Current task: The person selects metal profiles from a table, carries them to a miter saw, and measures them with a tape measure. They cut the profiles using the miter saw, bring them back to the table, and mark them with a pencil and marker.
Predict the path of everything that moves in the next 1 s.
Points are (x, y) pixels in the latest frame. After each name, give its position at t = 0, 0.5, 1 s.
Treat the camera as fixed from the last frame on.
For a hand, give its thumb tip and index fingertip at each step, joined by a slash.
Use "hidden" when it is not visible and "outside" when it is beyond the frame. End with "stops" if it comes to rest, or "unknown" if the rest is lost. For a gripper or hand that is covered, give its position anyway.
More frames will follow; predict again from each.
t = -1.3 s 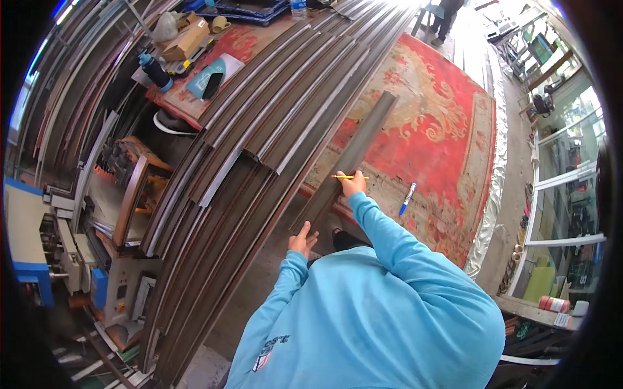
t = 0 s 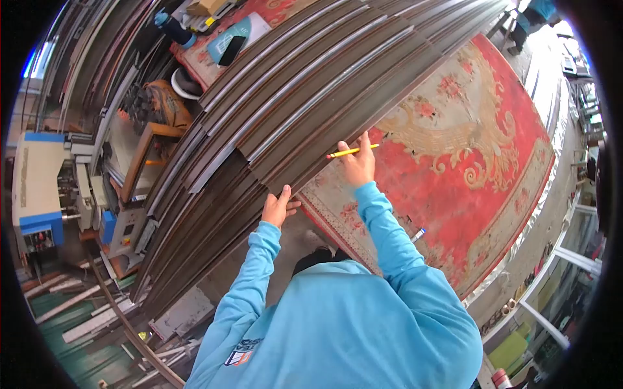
yellow pencil: (352, 151) (355, 146) (348, 200)
left hand: (286, 187)/(286, 191) (276, 195)/(280, 198) (275, 257)/(277, 252)
right hand: (342, 144)/(364, 133) (349, 139)/(357, 134) (335, 195)/(336, 193)

